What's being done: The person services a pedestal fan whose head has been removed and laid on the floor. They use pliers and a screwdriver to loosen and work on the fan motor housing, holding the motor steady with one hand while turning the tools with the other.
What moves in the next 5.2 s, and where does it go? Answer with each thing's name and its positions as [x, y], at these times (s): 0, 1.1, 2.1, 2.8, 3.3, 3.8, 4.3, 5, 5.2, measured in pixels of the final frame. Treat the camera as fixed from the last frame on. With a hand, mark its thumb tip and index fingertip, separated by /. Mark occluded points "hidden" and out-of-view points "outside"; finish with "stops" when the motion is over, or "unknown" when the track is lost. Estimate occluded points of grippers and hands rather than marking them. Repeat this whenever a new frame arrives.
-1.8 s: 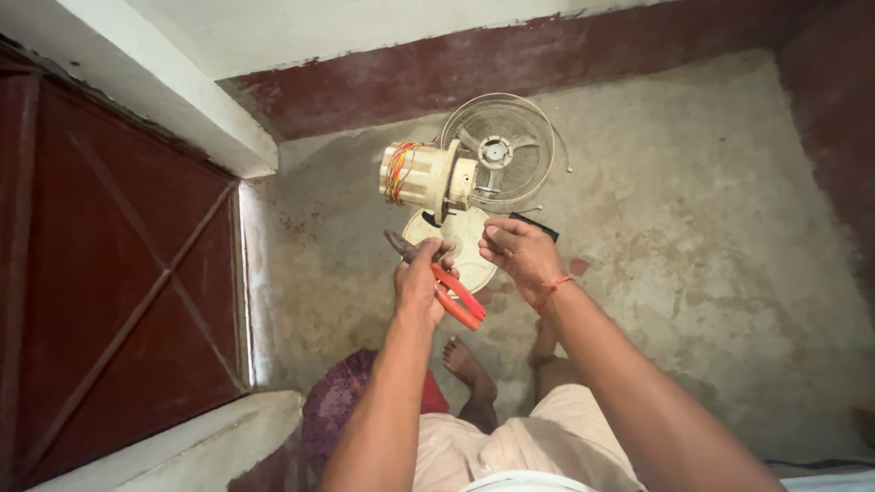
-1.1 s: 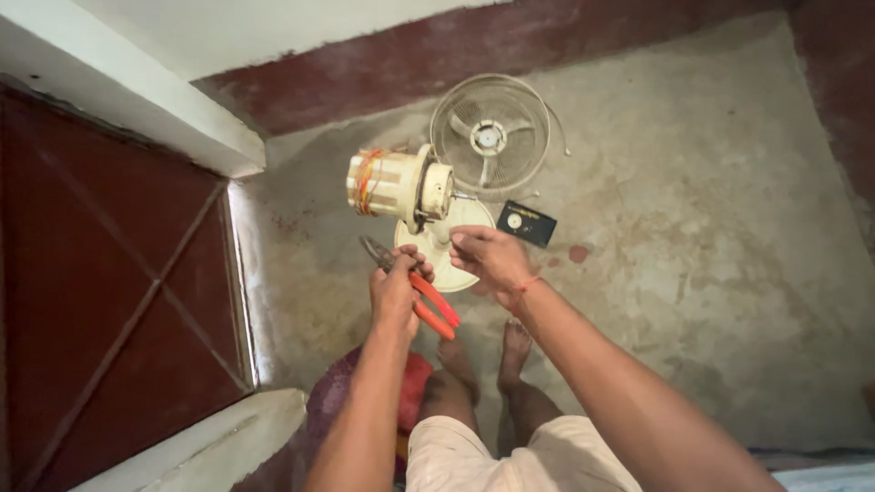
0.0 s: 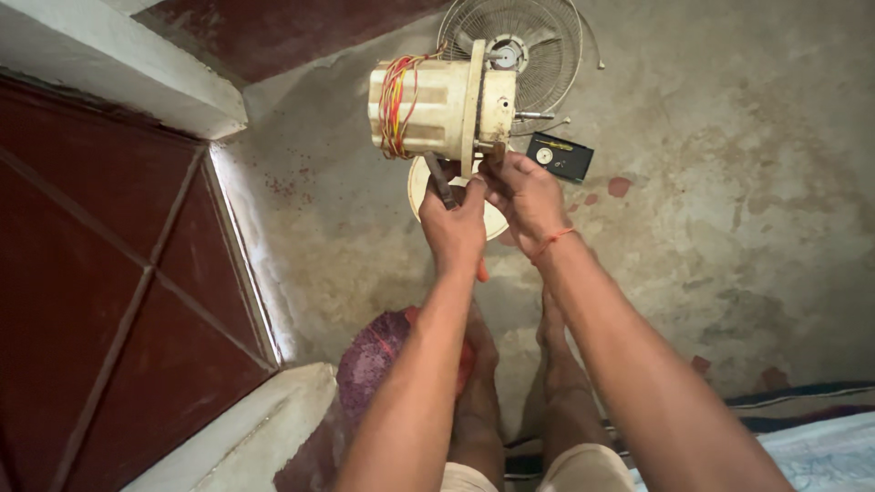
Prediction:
red-handled pliers: [453, 212] [452, 245] [445, 237] [453, 207] [453, 204] [449, 201] [453, 194] stops
small metal nut: hidden [463, 219] [495, 189] hidden hidden hidden hidden hidden hidden
left hand: [478, 178]/[465, 168] [445, 211]/[455, 193] [449, 199]/[448, 179] [479, 170]/[462, 161] [481, 171]/[463, 161] [481, 174]/[461, 159] [482, 171]/[454, 156] [481, 175]/[462, 162] [481, 175]/[460, 161]
right hand: [497, 160]/[489, 159] [499, 202]/[495, 195] [503, 183]/[493, 179] [491, 154]/[485, 148] [492, 155]/[487, 152] [494, 153]/[486, 158] [493, 162]/[488, 152] [493, 157]/[489, 157] [492, 156]/[488, 165]

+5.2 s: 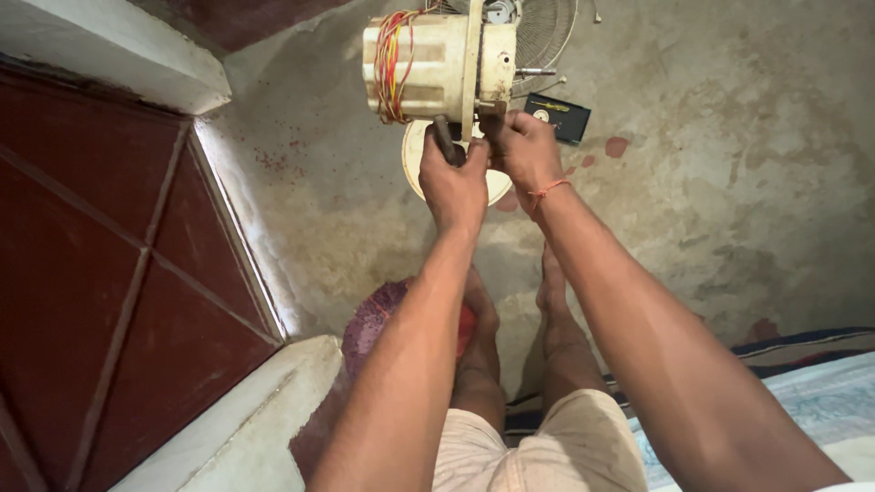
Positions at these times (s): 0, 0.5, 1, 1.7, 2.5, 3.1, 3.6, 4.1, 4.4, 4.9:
red-handled pliers: [451, 157] [454, 160] [454, 160] [453, 159] [452, 159] [470, 188] [534, 197] [549, 146] stops
left hand: [480, 139]/[458, 125] [482, 144]/[461, 129] [482, 145]/[462, 134] [483, 143]/[462, 130] [480, 142]/[461, 130] [477, 146]/[472, 153] [486, 159]/[457, 132] [480, 142]/[463, 133] stops
right hand: [489, 119]/[486, 129] [490, 123]/[478, 114] [493, 127]/[481, 124] [492, 125]/[486, 115] [539, 115]/[477, 125] [494, 170]/[468, 174] [533, 227]/[519, 201] [574, 172]/[561, 145] [571, 161]/[557, 138] [560, 169]/[544, 172]

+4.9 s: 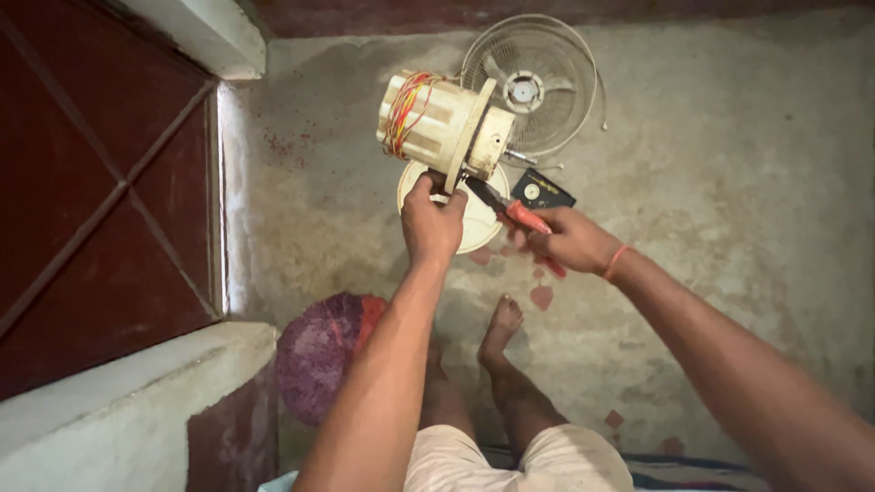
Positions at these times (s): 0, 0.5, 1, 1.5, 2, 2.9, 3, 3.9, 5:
red-handled pliers: [517, 215] [533, 201] [528, 194] [536, 199] [527, 188] [530, 183] [529, 183] [540, 207] [527, 208]
right hand: [525, 241]/[511, 238] [566, 231]/[546, 202] [551, 218]/[540, 195] [566, 224]/[546, 198] [563, 219]/[541, 185] [558, 203]/[540, 177] [559, 205]/[541, 181] [551, 234]/[523, 220] [564, 232]/[534, 222]

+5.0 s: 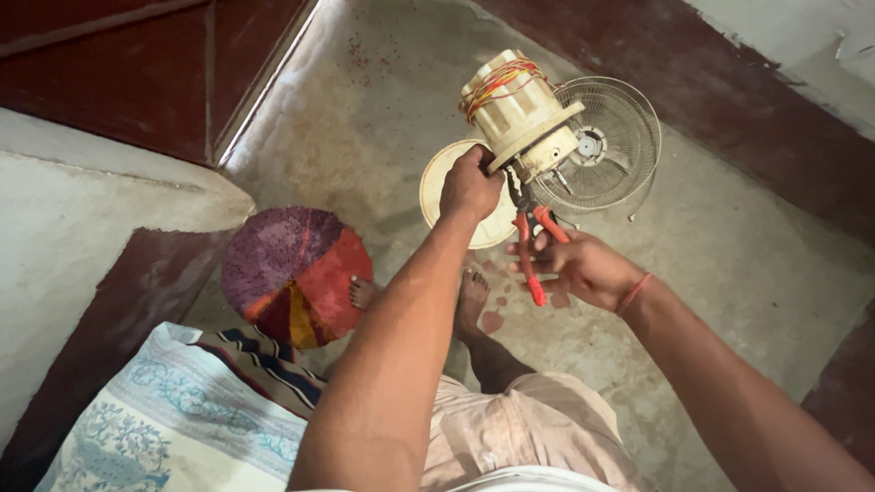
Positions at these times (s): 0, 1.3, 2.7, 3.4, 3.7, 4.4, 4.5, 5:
red-handled pliers: [533, 230] [544, 232] [547, 223] [543, 219] [537, 231] [548, 214] [546, 213] [539, 232]
right hand: [550, 267]/[531, 245] [542, 258]/[532, 246] [562, 265]/[555, 231] [547, 249]/[546, 226] [551, 270]/[528, 239] [560, 244]/[558, 211] [555, 237]/[558, 209] [558, 272]/[540, 242]

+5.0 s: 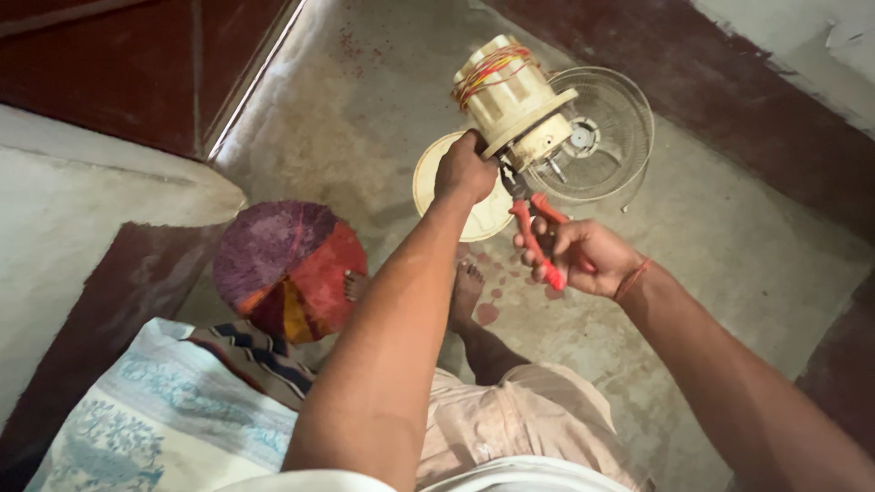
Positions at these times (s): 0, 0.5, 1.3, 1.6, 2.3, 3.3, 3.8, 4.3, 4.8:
red-handled pliers: [533, 221] [540, 206] [530, 219] [536, 219] [540, 202] [538, 206] [527, 218] [538, 209] [527, 218]
right hand: [553, 261]/[535, 232] [554, 238]/[550, 201] [547, 259]/[523, 226] [547, 257]/[539, 222] [556, 240]/[552, 204] [554, 246]/[548, 203] [546, 251]/[519, 226] [547, 247]/[545, 207] [544, 248]/[519, 226]

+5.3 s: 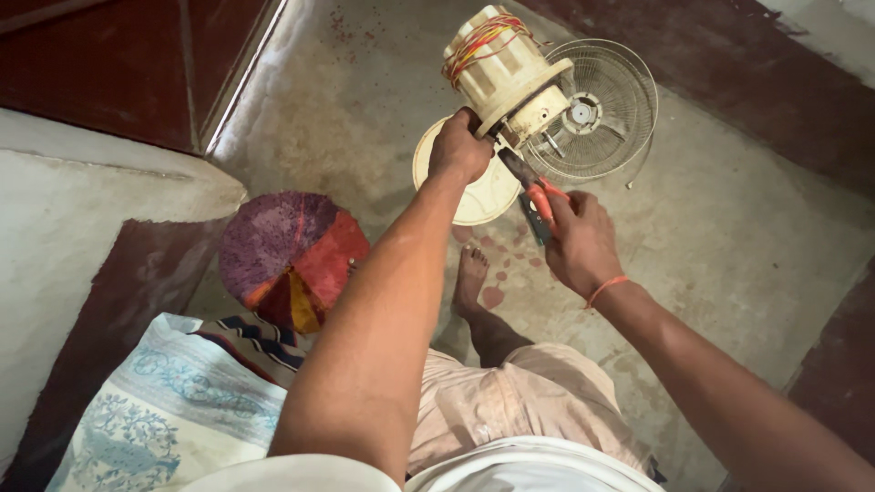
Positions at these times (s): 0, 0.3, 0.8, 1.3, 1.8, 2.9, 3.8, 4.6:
right hand: [551, 235]/[543, 188] [557, 229]/[549, 190] [545, 217]/[543, 184] [553, 246]/[538, 225] [556, 223]/[549, 183] [563, 243]/[547, 223] [557, 224]/[548, 182] [546, 240]/[529, 217]

